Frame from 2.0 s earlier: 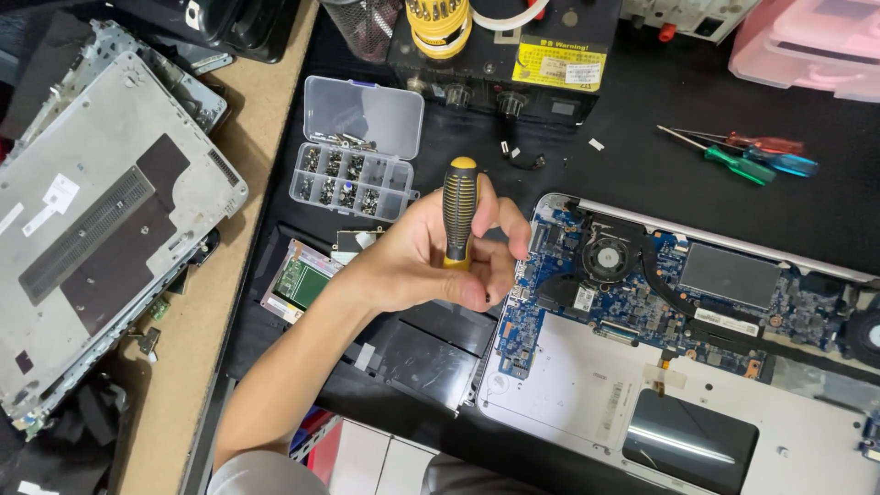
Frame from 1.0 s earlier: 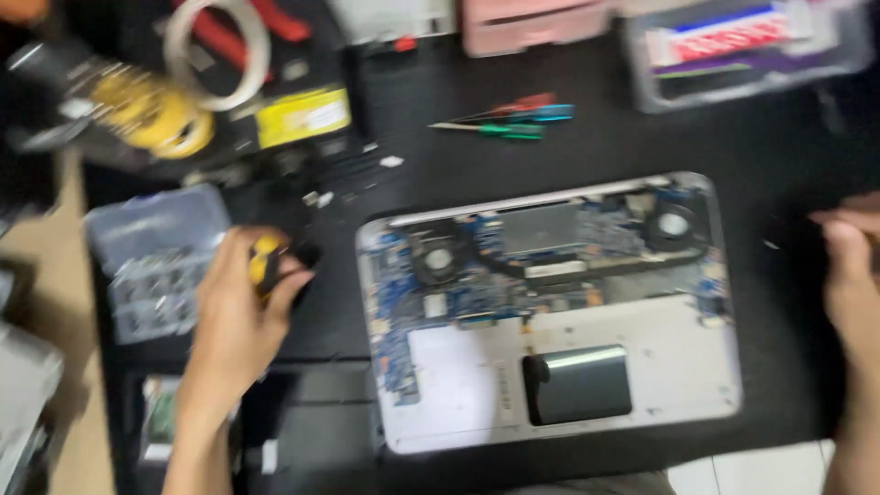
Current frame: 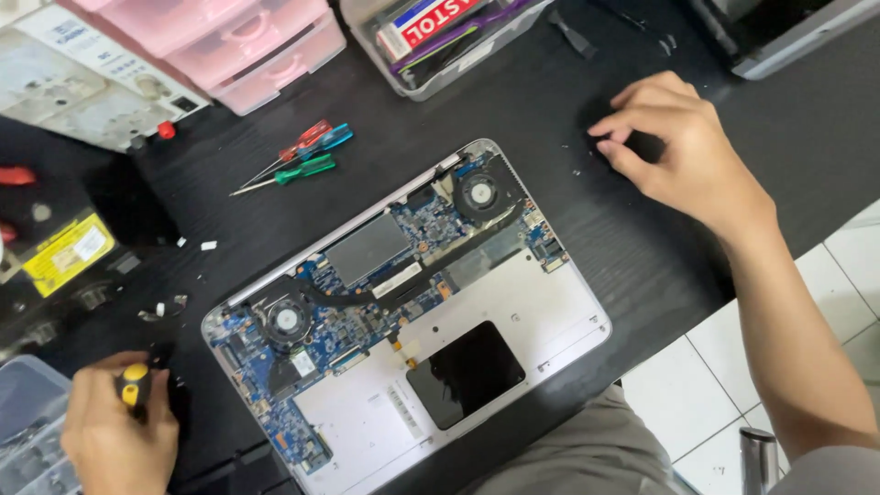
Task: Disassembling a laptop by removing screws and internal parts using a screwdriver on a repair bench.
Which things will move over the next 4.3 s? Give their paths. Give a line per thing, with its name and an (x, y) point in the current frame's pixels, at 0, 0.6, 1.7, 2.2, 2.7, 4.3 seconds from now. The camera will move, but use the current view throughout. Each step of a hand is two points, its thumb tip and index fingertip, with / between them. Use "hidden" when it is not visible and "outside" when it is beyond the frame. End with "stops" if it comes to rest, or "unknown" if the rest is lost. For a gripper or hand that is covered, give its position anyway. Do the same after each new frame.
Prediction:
black and yellow screwdriver: (136, 388) (112, 401) stops
left hand: (153, 371)/(142, 370) (154, 368)/(136, 382) (156, 369)/(141, 376) (155, 369)/(129, 399) (155, 367)/(133, 398) (156, 363)/(141, 389)
right hand: (598, 142)/(594, 135) (566, 141)/(567, 148) (566, 122)/(549, 113) (635, 85)/(653, 38) (609, 165)/(601, 161) (698, 210)/(685, 220)

